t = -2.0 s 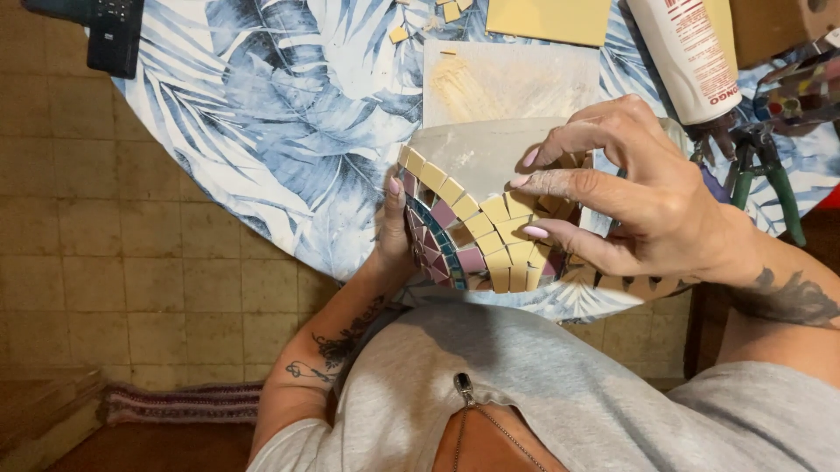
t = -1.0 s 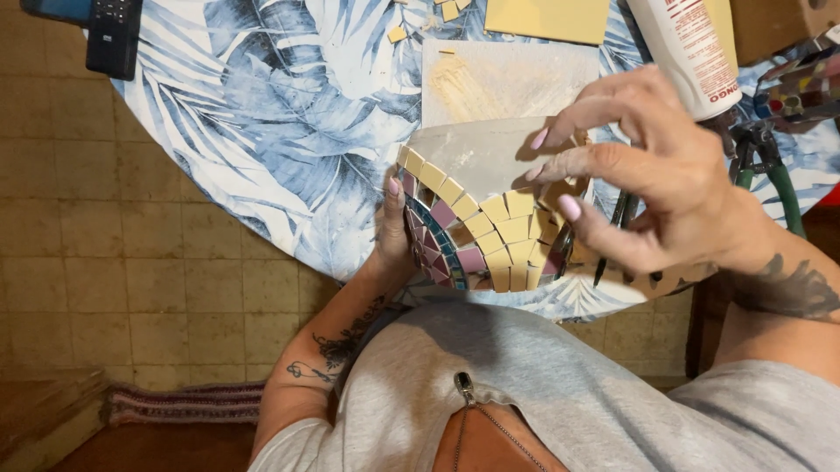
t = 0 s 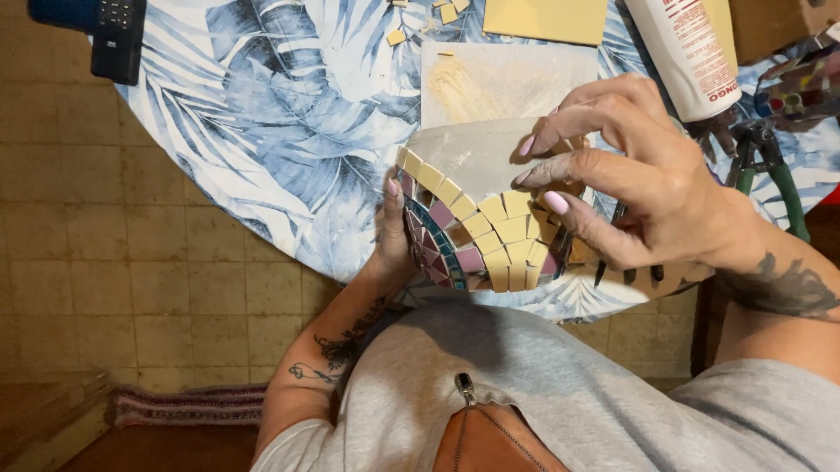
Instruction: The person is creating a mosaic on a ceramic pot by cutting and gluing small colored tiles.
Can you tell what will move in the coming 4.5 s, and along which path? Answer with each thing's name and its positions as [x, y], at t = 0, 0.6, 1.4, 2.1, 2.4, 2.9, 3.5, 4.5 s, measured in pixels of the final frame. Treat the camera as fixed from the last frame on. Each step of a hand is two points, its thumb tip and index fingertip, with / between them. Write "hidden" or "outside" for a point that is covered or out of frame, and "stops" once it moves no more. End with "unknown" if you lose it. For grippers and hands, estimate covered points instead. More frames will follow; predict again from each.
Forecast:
mosaic ceramic pot: [492, 205] [492, 204] [492, 202] [495, 194] [470, 158] [325, 33] [306, 32] [299, 40]
small yellow tile piece: [517, 203] [518, 203] [531, 208] hidden hidden hidden hidden [535, 175]
left hand: [390, 183]/[418, 160] [392, 185]/[417, 161] [392, 182]/[414, 160] [408, 175]/[443, 153] [333, 139]/[409, 114] outside outside [545, 225]/[524, 162]
right hand: [553, 189]/[523, 179] [535, 207]/[532, 188] [537, 214]/[545, 197] [557, 241]/[550, 212] [541, 218]/[547, 184] [399, 132]/[385, 2] [381, 126]/outside [543, 180]/[568, 135]

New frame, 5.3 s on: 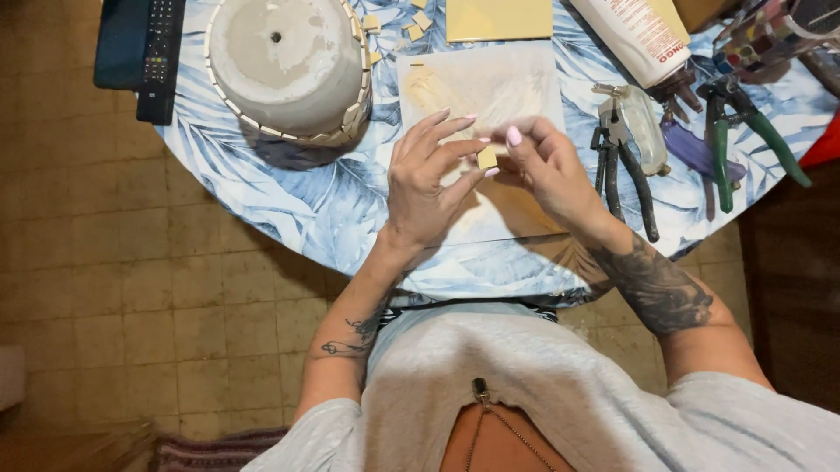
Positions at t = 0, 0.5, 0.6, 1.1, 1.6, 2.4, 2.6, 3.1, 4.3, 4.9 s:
left hand: [491, 167]/[483, 147] [477, 194]/[466, 157] [482, 215]/[474, 184] [488, 217]/[491, 181] stops
right hand: [511, 131]/[502, 130] [483, 160]/[490, 189] [500, 168]/[517, 187] [444, 94]/[464, 109] [513, 178]/[527, 186] [441, 100]/[458, 126] [441, 108]/[467, 127] [414, 95]/[431, 96] [494, 159]/[509, 167] [531, 192]/[544, 201]

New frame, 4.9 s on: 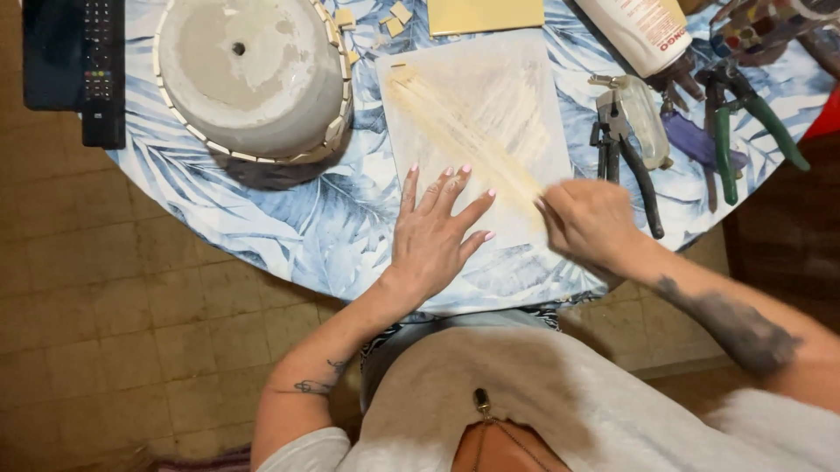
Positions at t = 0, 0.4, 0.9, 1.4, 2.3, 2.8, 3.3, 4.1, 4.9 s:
small yellow tile piece: hidden hidden [539, 201] hidden hidden hidden hidden [524, 195] [516, 204]
left hand: [493, 232]/[493, 195] [494, 233]/[495, 196] [532, 229]/[522, 181] [492, 235]/[496, 202] [489, 235]/[492, 203] [487, 236]/[491, 203] [486, 236]/[490, 205] [507, 205]/[528, 174] [510, 227]/[506, 190]
right hand: [539, 201]/[553, 209] [490, 153]/[504, 153] [546, 196]/[554, 230] [550, 210]/[566, 221] [510, 193]/[522, 198] [533, 213]/[547, 215] [415, 106]/[435, 116] [532, 192]/[541, 221] [520, 197]/[530, 217]

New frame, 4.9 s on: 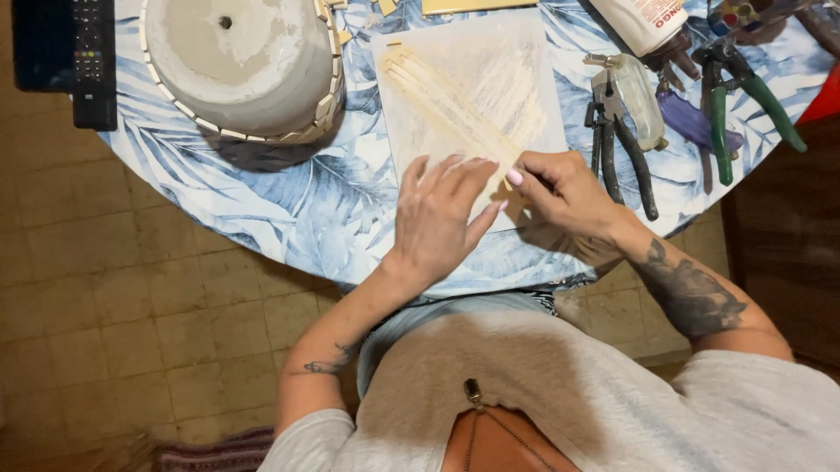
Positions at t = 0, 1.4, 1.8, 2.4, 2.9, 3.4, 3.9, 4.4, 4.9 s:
left hand: [502, 204]/[497, 166] [477, 224]/[481, 189] [492, 211]/[495, 165] [502, 203]/[508, 170] [503, 213]/[493, 177] [480, 224]/[486, 193] stops
right hand: [511, 174]/[522, 194] [457, 148]/[462, 144] [526, 185]/[534, 199] [518, 178]/[527, 197] [515, 179]/[523, 198] [414, 91]/[435, 104] [512, 194]/[525, 192] [517, 193]/[527, 187] [422, 90]/[437, 109]

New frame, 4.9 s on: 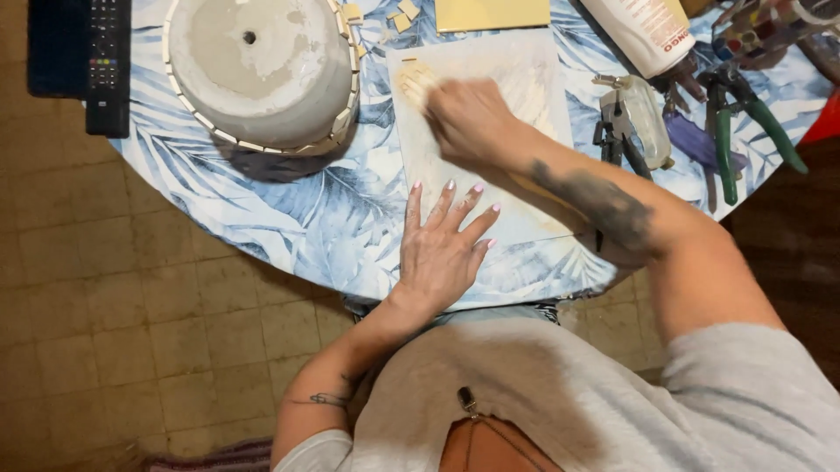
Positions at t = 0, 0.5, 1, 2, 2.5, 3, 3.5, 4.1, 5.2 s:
left hand: [489, 239]/[497, 210] [512, 226]/[515, 185] [531, 229]/[541, 199] [500, 246]/[503, 217] [498, 243]/[498, 216] [498, 244]/[500, 216] [497, 243]/[499, 215] [490, 248]/[493, 219] [489, 247]/[491, 218]
right hand: [436, 107]/[450, 126] [553, 200]/[555, 231] [551, 198]/[560, 230] [543, 223]/[558, 224] [451, 128]/[466, 151] [425, 122]/[439, 126] [521, 196]/[526, 205] [540, 225]/[544, 222] [405, 88]/[422, 96]

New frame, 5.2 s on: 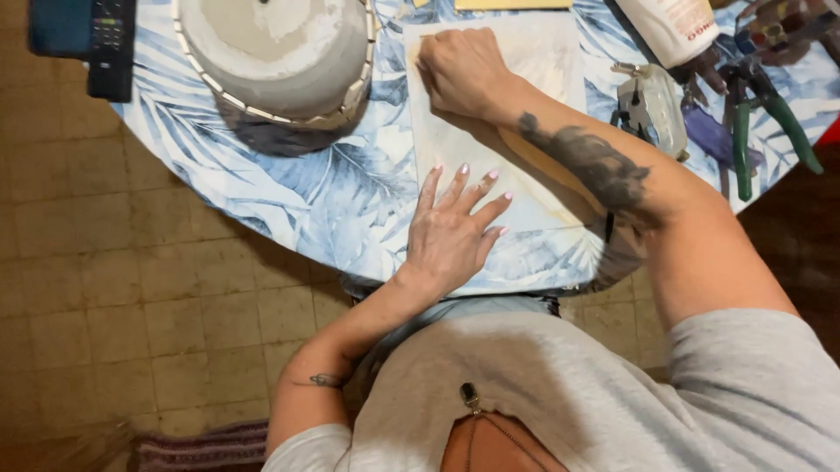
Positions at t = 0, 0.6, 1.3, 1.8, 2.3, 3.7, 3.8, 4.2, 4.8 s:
small yellow tile piece: hidden hidden [537, 165] [538, 165] [534, 169] [523, 153] [522, 152] [517, 150] [516, 157]
white glue bottle with red lettering: [668, 16] [668, 16] [668, 16] [668, 16] [668, 16] outside outside [774, 13] [726, 84]
left hand: [504, 228]/[508, 198] [508, 227]/[515, 198] [539, 198]/[531, 140] [540, 184]/[538, 144] [542, 189]/[538, 149] [535, 172]/[525, 143] [533, 170]/[522, 144] [523, 166]/[511, 141] [522, 170]/[515, 141]
right hand: [424, 60]/[441, 69] [434, 74]/[445, 83] [549, 154]/[550, 193] [562, 149]/[540, 187] [559, 158]/[534, 191] [637, 28]/outside [637, 30]/outside [723, 67]/outside [634, 152]/[780, 64]

